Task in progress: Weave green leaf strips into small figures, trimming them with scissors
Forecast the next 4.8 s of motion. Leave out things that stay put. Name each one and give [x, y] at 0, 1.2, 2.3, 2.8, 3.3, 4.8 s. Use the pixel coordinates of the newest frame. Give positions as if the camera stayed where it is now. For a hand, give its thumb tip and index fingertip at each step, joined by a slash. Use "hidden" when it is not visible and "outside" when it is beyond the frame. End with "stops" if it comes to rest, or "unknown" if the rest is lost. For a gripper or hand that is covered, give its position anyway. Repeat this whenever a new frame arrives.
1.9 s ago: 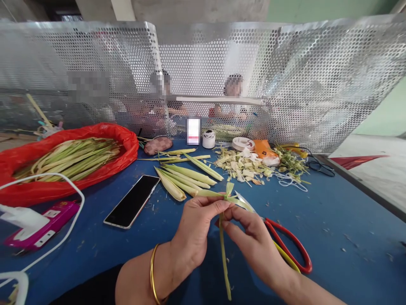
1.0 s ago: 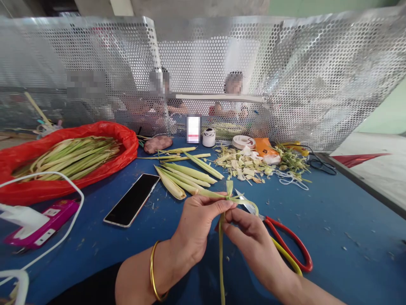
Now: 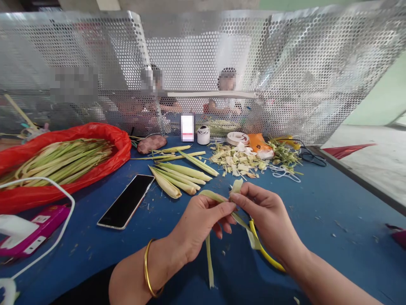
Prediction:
green leaf strip figure: [230, 205] [217, 196] [207, 191] [212, 197] [226, 200] [225, 197]
left hand: [237, 201]/[235, 214] [222, 186]/[222, 194] [210, 177]/[215, 185] [214, 183]/[220, 192] [229, 191]/[232, 202] [232, 203]/[231, 198]
right hand: [232, 193]/[241, 205] [230, 201]/[230, 201] [215, 229]/[206, 228] [206, 234]/[197, 225] [235, 192]/[236, 199] [231, 198]/[233, 207]

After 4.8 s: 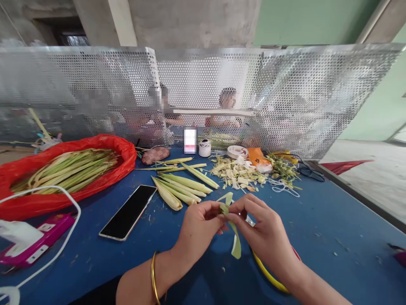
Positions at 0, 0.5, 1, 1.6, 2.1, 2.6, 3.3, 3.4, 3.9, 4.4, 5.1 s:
green leaf strip figure: [225, 209] [223, 207] [219, 207] [222, 211] [231, 220] [228, 215] [221, 211] [222, 211] [220, 209] [222, 209] [237, 231]
left hand: [233, 216]/[231, 211] [226, 208]/[227, 211] [222, 201]/[218, 205] [226, 208]/[222, 211] [234, 222]/[235, 228] [232, 218]/[230, 224] [227, 210]/[216, 209] [228, 210]/[216, 210] [223, 207]/[216, 210] [227, 209]/[219, 211] [234, 238]/[236, 234]
right hand: [231, 210]/[233, 219] [235, 218]/[220, 214] [230, 226]/[219, 220] [228, 231]/[221, 234] [235, 207]/[238, 218] [231, 203]/[241, 216] [253, 190]/[247, 198] [253, 190]/[247, 193] [236, 206]/[240, 219] [234, 207]/[236, 219] [229, 207]/[235, 220]

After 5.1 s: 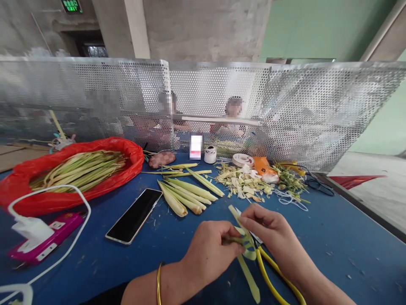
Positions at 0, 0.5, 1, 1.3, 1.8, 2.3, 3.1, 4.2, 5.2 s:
green leaf strip figure: [245, 242] [250, 253] [238, 229] [241, 230] [223, 209] [218, 206] [226, 219] [234, 227] [239, 233]
left hand: [242, 249]/[244, 245] [255, 271]/[256, 275] [246, 241]/[248, 241] [250, 243]/[250, 244] [231, 213]/[231, 208] [227, 207]/[228, 204] [241, 226]/[235, 222] [246, 234]/[243, 241] [243, 236]/[248, 242]
right hand: [238, 216]/[244, 230] [252, 199]/[248, 207] [244, 211]/[246, 230] [241, 210]/[246, 222] [226, 236]/[227, 244] [221, 243]/[230, 266] [237, 223]/[243, 235] [238, 217]/[244, 229] [247, 209]/[252, 223]

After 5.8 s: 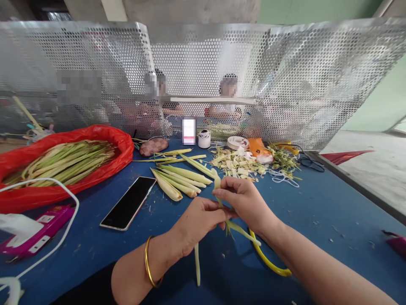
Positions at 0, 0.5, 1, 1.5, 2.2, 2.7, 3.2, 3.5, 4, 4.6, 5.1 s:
green leaf strip figure: [225, 212] [219, 194] [213, 186] [213, 187] [216, 196] [214, 195] [212, 196] [213, 197] [213, 196] [216, 198] [217, 200]
left hand: [235, 213]/[227, 227] [221, 189]/[225, 196] [222, 190]/[221, 184] [217, 188]/[218, 182] [219, 193]/[217, 194] [221, 194]/[215, 199] [218, 195]/[216, 199] [220, 196]/[215, 201] [222, 193]/[215, 199] [222, 196]/[219, 205] [224, 200]/[225, 207]
right hand: [213, 191]/[225, 199] [231, 183]/[230, 191] [214, 197]/[218, 209] [221, 192]/[225, 201] [219, 203]/[222, 207] [220, 197]/[226, 206] [225, 192]/[228, 203] [229, 188]/[231, 199] [225, 193]/[226, 201] [217, 189]/[219, 201] [216, 190]/[223, 198]

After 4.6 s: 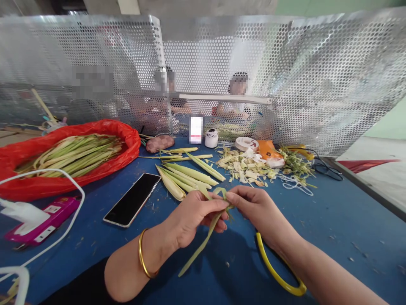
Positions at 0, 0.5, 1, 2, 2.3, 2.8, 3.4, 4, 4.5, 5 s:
green leaf strip figure: [223, 202] [225, 205] [227, 204] [230, 210] [231, 213] [229, 206] [223, 196] [222, 194] [221, 194] [224, 199]
left hand: [231, 200]/[227, 210] [232, 205]/[233, 212] [233, 207]/[233, 212] [238, 215]/[232, 227] [246, 222]/[235, 232] [229, 197]/[231, 211] [227, 194]/[225, 203] [231, 196]/[230, 193] [229, 197]/[225, 194] [233, 201]/[229, 210]
right hand: [225, 192]/[227, 205] [224, 193]/[231, 202] [228, 190]/[232, 201] [225, 196]/[230, 204] [226, 197]/[230, 205] [242, 181]/[242, 188] [232, 195]/[234, 206] [216, 207]/[214, 217] [218, 211]/[225, 228] [226, 191]/[229, 200]

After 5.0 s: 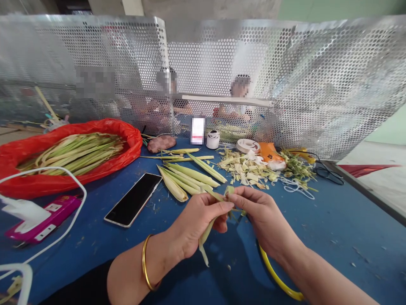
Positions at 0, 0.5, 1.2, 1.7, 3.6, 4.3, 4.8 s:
green leaf strip figure: [227, 201] [233, 214] [237, 217] [224, 198] [219, 207] [226, 203] [228, 200]
left hand: [236, 203]/[232, 212] [240, 215]/[237, 226] [245, 225]/[242, 242] [226, 191]/[225, 199] unknown
right hand: [230, 193]/[232, 202] [230, 196]/[233, 201] [225, 200]/[234, 210] [230, 202]/[232, 199] [233, 208]/[225, 210] [231, 192]/[240, 205] [233, 190]/[238, 201]

